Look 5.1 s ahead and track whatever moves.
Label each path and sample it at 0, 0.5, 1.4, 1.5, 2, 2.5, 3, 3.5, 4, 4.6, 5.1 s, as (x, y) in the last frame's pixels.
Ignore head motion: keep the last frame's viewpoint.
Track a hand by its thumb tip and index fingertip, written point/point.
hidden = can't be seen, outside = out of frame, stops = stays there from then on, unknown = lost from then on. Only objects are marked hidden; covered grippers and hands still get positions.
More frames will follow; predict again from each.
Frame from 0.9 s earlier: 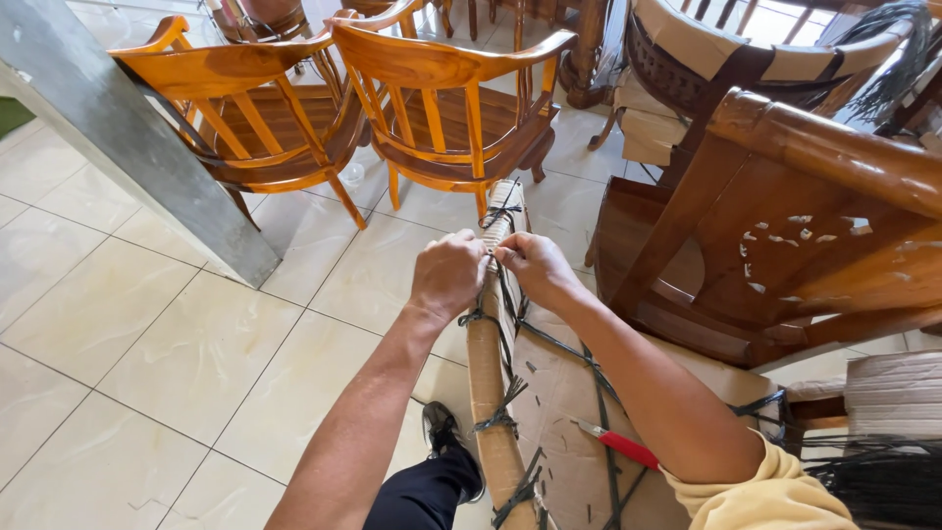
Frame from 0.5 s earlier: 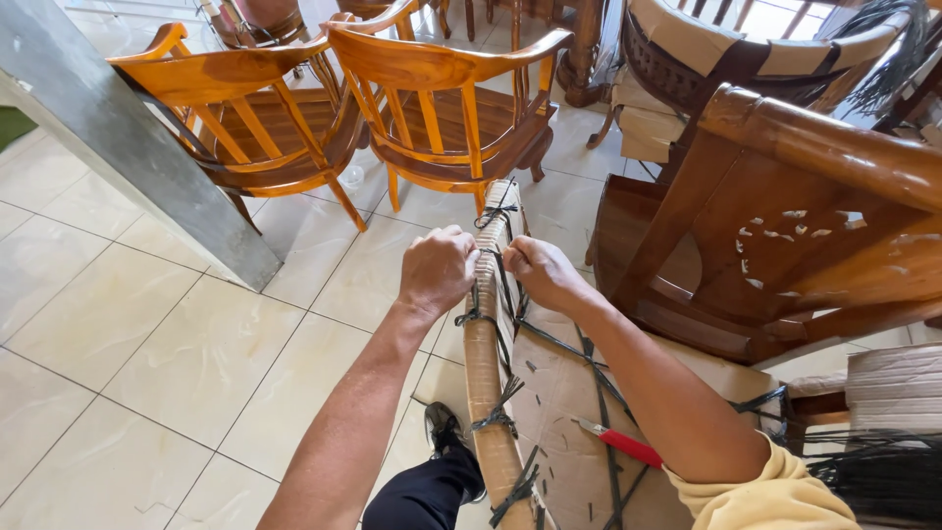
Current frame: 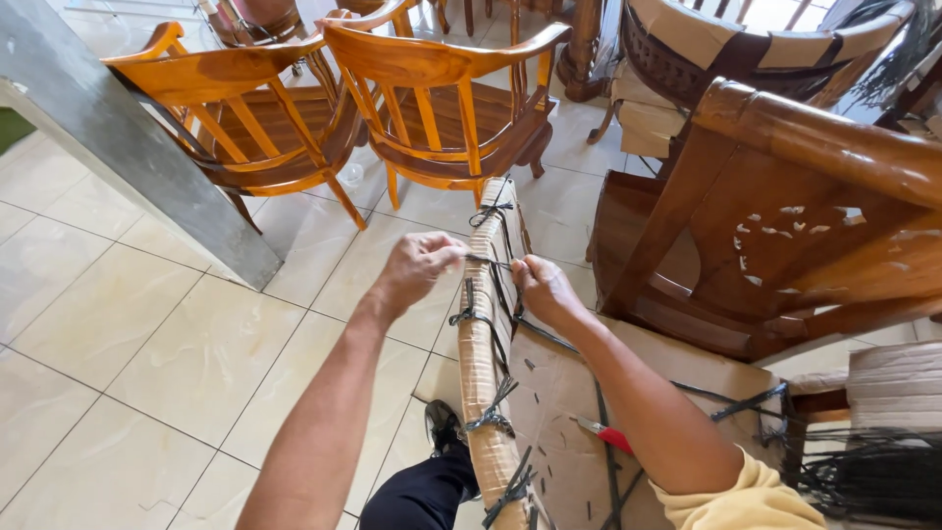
black plastic tying string: (489, 261) (496, 257) (480, 247) (481, 246) (488, 242) (486, 247) (485, 249) (492, 239) (500, 251) (481, 248) (486, 251)
left hand: (463, 254)/(465, 262) (487, 250)/(489, 251) (485, 235)/(478, 231) (482, 235)/(473, 223) (484, 246)/(474, 217) (479, 246)/(468, 221) (481, 245)/(475, 238) (477, 244)/(473, 242) (497, 220)/(494, 228) (433, 210)/(435, 220) (443, 230)/(454, 236)
right hand: (515, 260)/(519, 283) (510, 245)/(513, 264) (490, 252)/(489, 251) (484, 250)/(490, 250) (495, 241)/(495, 235) (494, 250)/(489, 245) (494, 249)/(492, 245) (504, 243)/(504, 238) (513, 249)/(513, 255) (501, 234)/(504, 245) (506, 244)/(502, 249)

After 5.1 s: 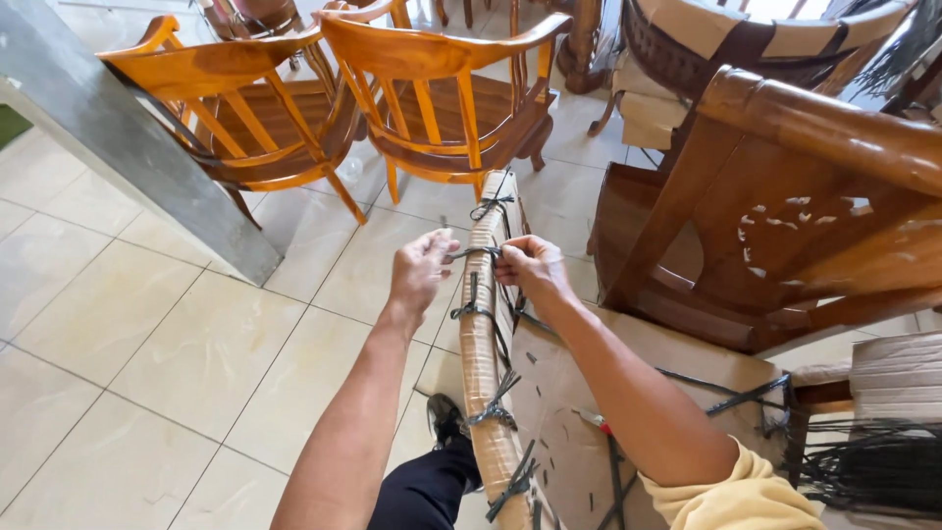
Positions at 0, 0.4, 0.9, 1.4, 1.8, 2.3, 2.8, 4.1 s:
left hand: (442, 231)/(454, 236) (452, 249)/(455, 267) (443, 234)/(459, 256) (469, 229)/(477, 233) (488, 251)/(492, 244) (486, 238)/(482, 237) (466, 239)/(466, 220) (473, 249)/(456, 223)
right hand: (507, 244)/(502, 249) (501, 245)/(500, 251) (504, 237)/(505, 265) (504, 249)/(506, 256) (489, 240)/(494, 233) (491, 246)/(493, 241) (493, 250)/(484, 241) (493, 227)/(495, 238)

